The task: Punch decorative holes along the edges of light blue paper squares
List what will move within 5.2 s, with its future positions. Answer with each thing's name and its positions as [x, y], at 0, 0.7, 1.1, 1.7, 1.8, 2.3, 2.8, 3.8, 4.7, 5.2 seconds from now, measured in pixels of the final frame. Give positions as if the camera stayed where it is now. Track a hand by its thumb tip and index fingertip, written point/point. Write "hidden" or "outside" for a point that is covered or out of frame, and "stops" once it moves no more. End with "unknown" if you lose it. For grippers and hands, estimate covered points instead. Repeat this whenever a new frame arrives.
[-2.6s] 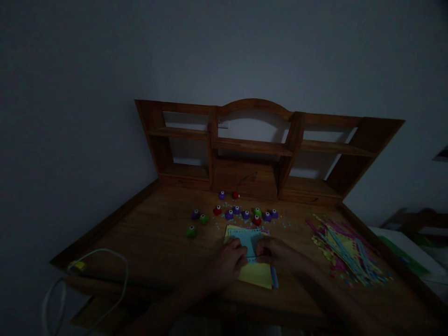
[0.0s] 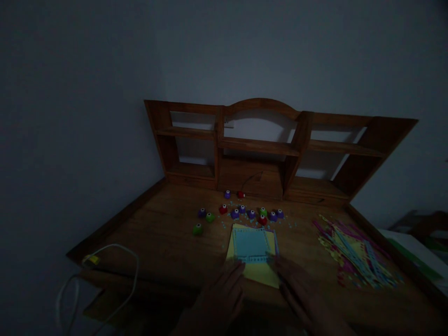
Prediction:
left hand: [239, 294]/[247, 277] [246, 296]/[259, 276] [237, 295]/[250, 270] [250, 313]/[256, 278] [259, 317]/[264, 277] [241, 308]/[250, 274] [229, 307]/[239, 274] [238, 244]/[240, 237] [237, 248]/[239, 242] [238, 257]/[240, 242]
right hand: [288, 288]/[275, 266] [283, 294]/[260, 272] [286, 294]/[266, 271] [280, 291]/[267, 267] [278, 292]/[264, 268] [279, 290]/[265, 268] [278, 293]/[259, 270] [247, 263]/[245, 251] [236, 264]/[238, 261] [243, 267]/[241, 257]

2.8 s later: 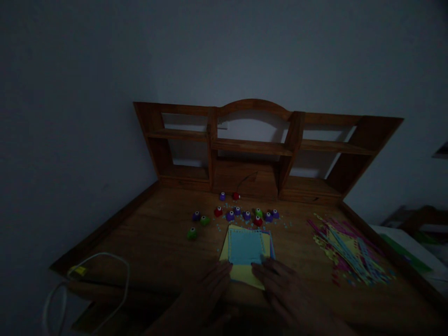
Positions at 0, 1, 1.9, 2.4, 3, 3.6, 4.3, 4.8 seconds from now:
left hand: [224, 313]/[234, 278] [233, 247]/[235, 240] [233, 252]/[235, 244] [234, 260]/[235, 245] [235, 260]/[236, 245] [235, 263]/[236, 245] stops
right hand: [274, 296]/[254, 273] [243, 267]/[240, 254] [231, 268]/[233, 264] [238, 271]/[236, 261] [241, 274]/[239, 266] [244, 275]/[242, 265] [246, 271]/[246, 266] [248, 269]/[247, 262]

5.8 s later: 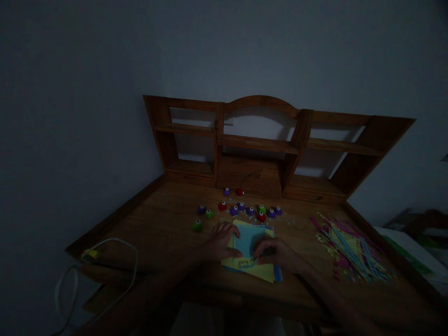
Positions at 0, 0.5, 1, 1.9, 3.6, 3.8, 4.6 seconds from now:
light blue paper square: [249, 241] [249, 241] [249, 241] [250, 241] [255, 241] [259, 243] [270, 243]
light blue punched paper strip: [249, 262] [250, 264] [251, 263] [258, 266] hidden hidden hidden
left hand: [242, 257]/[240, 239] [242, 257]/[239, 239] [242, 257]/[239, 239] [242, 257]/[240, 239] [243, 247]/[240, 237] [249, 253]/[244, 237] [252, 242]/[251, 242]
right hand: [259, 266]/[257, 258] [261, 265]/[260, 259] [263, 263]/[261, 256] [273, 266]/[271, 262] unknown

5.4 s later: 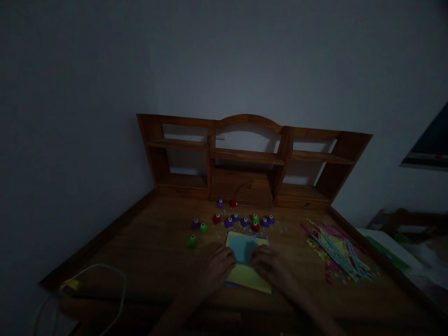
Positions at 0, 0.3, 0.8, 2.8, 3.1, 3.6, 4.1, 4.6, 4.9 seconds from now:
left hand: [235, 262]/[237, 263] [242, 272]/[240, 268] [238, 272]/[241, 268] [241, 267]/[237, 263] [243, 269]/[237, 262] unknown
right hand: [254, 263]/[251, 265] [251, 269]/[252, 269] [249, 273]/[250, 269] [247, 270]/[248, 261] [247, 271]/[250, 263] [251, 272]/[256, 263] [261, 266]/[265, 260] [265, 283]/[250, 269] [267, 286]/[248, 270]

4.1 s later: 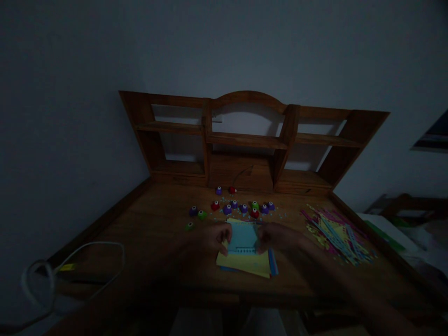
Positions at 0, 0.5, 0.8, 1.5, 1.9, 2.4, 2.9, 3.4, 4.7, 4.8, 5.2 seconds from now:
left hand: [231, 248]/[229, 239] [233, 277]/[244, 258] [233, 277]/[243, 257] [225, 287]/[237, 261] [235, 293]/[245, 262] [220, 288]/[233, 264] [214, 285]/[223, 259] [234, 248]/[236, 237] [233, 252]/[236, 236] stops
right hand: [260, 252]/[264, 247] [264, 269]/[249, 256] [265, 271]/[247, 257] [276, 279]/[258, 258] [268, 284]/[248, 262] [276, 281]/[259, 261] [279, 273]/[266, 261] [256, 256]/[253, 249] [234, 262]/[234, 258] stops

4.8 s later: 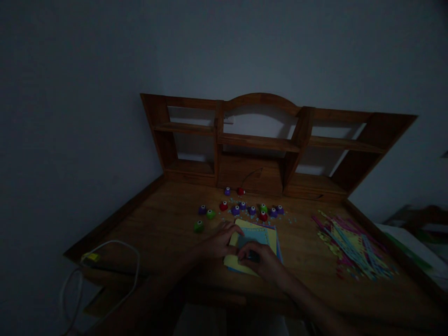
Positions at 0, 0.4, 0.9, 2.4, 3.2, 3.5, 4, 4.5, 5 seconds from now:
left hand: [240, 253]/[243, 237] [238, 252]/[243, 237] [238, 253]/[243, 237] [240, 262]/[243, 237] [240, 263]/[242, 238] [244, 257]/[242, 238] stops
right hand: [241, 262]/[240, 259] [240, 261]/[240, 259] [241, 267]/[241, 261] [250, 269]/[247, 256] [254, 268]/[253, 264] [256, 267]/[254, 257] [258, 269]/[258, 267] [259, 266]/[258, 260] [264, 271]/[261, 259]

